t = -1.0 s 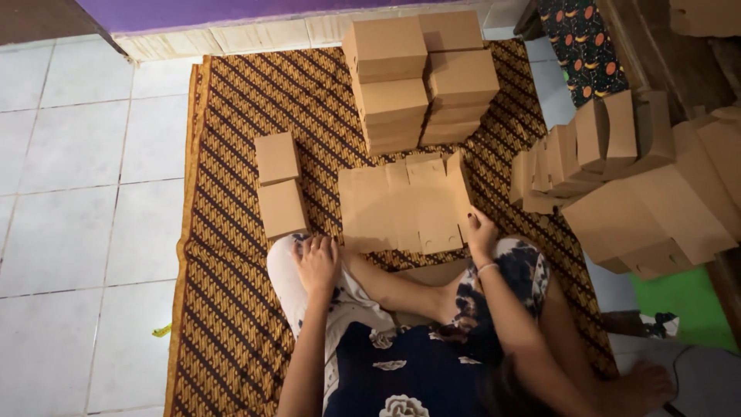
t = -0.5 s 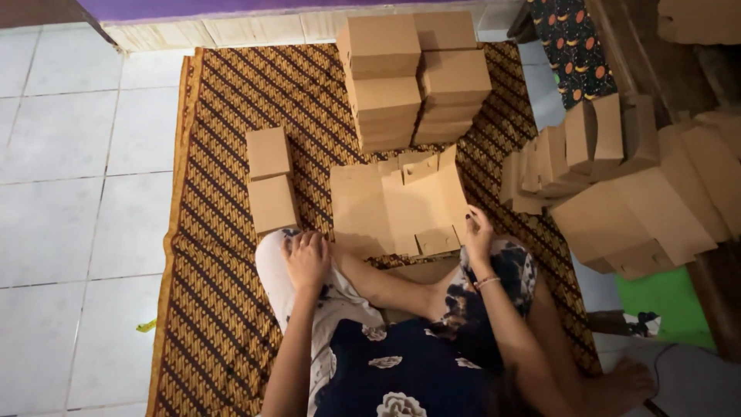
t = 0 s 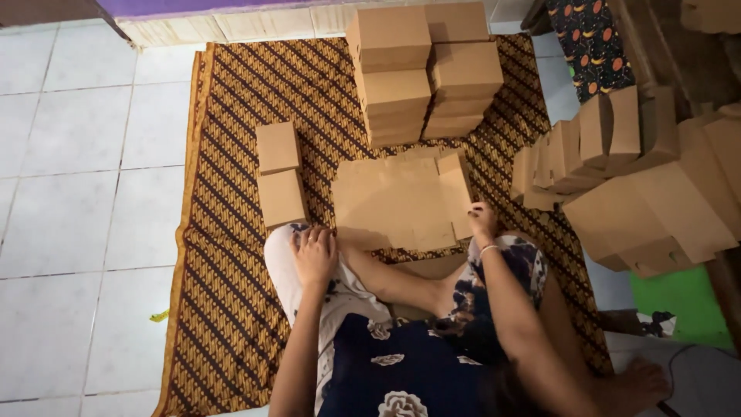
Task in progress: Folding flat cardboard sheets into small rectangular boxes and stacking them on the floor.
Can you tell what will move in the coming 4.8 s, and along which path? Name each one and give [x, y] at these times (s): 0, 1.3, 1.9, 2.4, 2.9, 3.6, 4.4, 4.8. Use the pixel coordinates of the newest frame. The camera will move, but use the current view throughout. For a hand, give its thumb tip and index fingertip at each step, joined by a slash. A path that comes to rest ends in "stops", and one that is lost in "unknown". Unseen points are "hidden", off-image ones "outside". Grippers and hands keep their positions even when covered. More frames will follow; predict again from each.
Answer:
brown die-cut cardboard box blank: [403, 200] [360, 218] [360, 249] [364, 246] [362, 241] [384, 220] [380, 209] [390, 217]
left hand: [333, 237]/[332, 235] [381, 222]/[376, 216] [354, 259]/[355, 252] [361, 253]/[357, 245] [355, 252]/[352, 241] [350, 250]/[359, 244] [318, 204]/[333, 238] [352, 213]/[348, 219]
right hand: [472, 212]/[474, 207] [423, 248]/[407, 245] unknown

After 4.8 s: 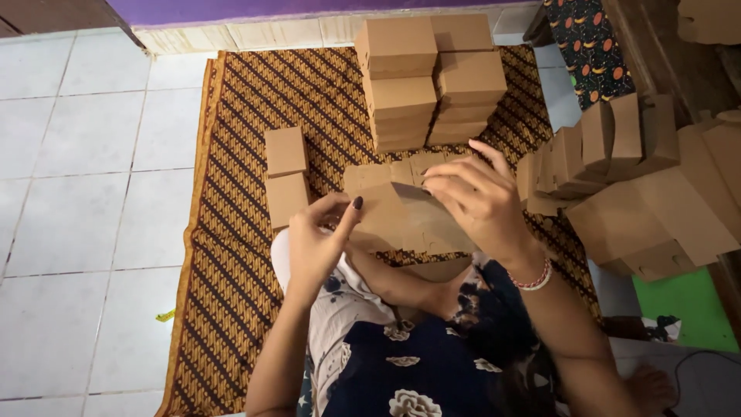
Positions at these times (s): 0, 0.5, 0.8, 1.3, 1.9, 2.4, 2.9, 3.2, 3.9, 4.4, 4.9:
brown die-cut cardboard box blank: [399, 206] [382, 168] [377, 170] [376, 172] [374, 171] [372, 169] [370, 167] [398, 185] [431, 169] [427, 174] [403, 182]
left hand: [363, 201]/[359, 208] [388, 208]/[391, 190] [400, 205]/[405, 187] [408, 205]/[410, 185] [409, 203]/[408, 183] [409, 203]/[396, 171] [421, 209]/[411, 176] [365, 199]/[389, 186] [361, 193]/[379, 183] [377, 208]/[378, 184] [424, 235]/[422, 224]
right hand: [429, 185]/[427, 186] [445, 169]/[449, 173] [434, 177]/[437, 182] [430, 179]/[432, 182] [422, 184]/[424, 186] [424, 183]/[425, 185] [420, 184]/[423, 189] [469, 163]/[468, 169] [512, 162]/[514, 162] [506, 164]/[508, 168] [475, 177]/[465, 162]

